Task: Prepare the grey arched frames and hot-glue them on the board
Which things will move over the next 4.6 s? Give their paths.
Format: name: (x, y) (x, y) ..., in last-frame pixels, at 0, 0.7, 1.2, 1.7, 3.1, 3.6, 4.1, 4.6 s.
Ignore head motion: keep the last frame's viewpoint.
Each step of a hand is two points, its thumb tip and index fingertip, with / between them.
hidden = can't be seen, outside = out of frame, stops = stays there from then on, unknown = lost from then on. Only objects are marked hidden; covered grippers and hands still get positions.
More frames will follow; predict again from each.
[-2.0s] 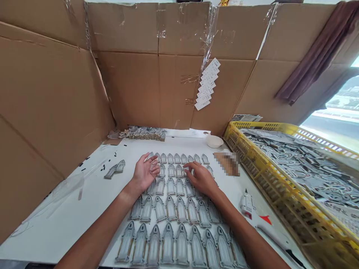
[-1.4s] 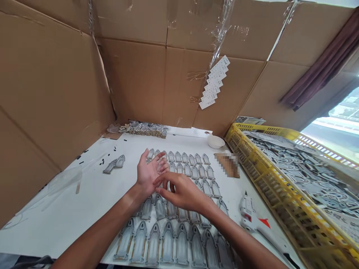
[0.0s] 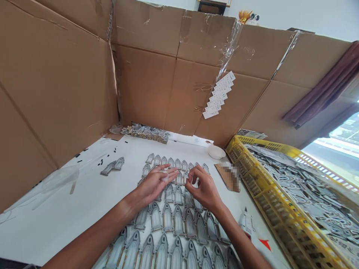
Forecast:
small stack of translucent plastic panes: (167, 174) (170, 178) (157, 168) (155, 165) (157, 166) (163, 168) (157, 166) (160, 166)
left hand: (168, 177)/(168, 162) (182, 179)/(179, 175) (168, 165)/(166, 163) (158, 161)/(158, 160) (166, 166)/(163, 162) (170, 170)/(167, 165) (160, 165)/(159, 162) (164, 167)/(162, 162)
right hand: (188, 179)/(189, 182) (181, 178)/(179, 179) (189, 168)/(187, 168) (180, 173)/(179, 172) (178, 175)/(178, 170) (171, 166)/(169, 162) (173, 170)/(171, 170) (170, 167)/(169, 165)

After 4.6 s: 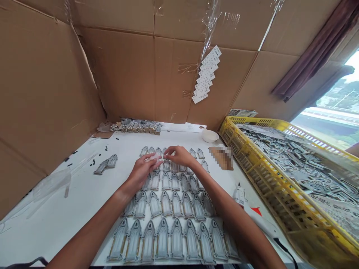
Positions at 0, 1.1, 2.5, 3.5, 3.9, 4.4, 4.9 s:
small stack of translucent plastic panes: (153, 159) (142, 156) (141, 156) (139, 157) (139, 157) (138, 159) (130, 158)
left hand: (157, 159)/(155, 154) (146, 155)/(142, 152) (149, 152)/(146, 150) (147, 152)/(143, 151) (147, 152)/(143, 151) (147, 153)/(143, 152) (131, 144)/(135, 146)
right hand: (164, 158)/(163, 156) (157, 163)/(154, 160) (161, 152)/(159, 152) (167, 157)/(164, 154) (170, 160)/(165, 159) (171, 157)/(167, 156) (175, 160)/(173, 158)

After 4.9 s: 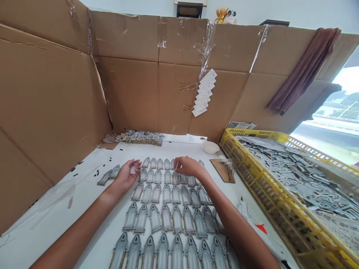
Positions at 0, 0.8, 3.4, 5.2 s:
small stack of translucent plastic panes: (134, 169) (127, 171) stops
left hand: (135, 155)/(138, 157) (128, 161)/(131, 162) (130, 162)/(129, 162) (128, 164)/(131, 163)
right hand: (177, 171)/(175, 169) (183, 171)/(185, 170) (179, 166)/(174, 166) unknown

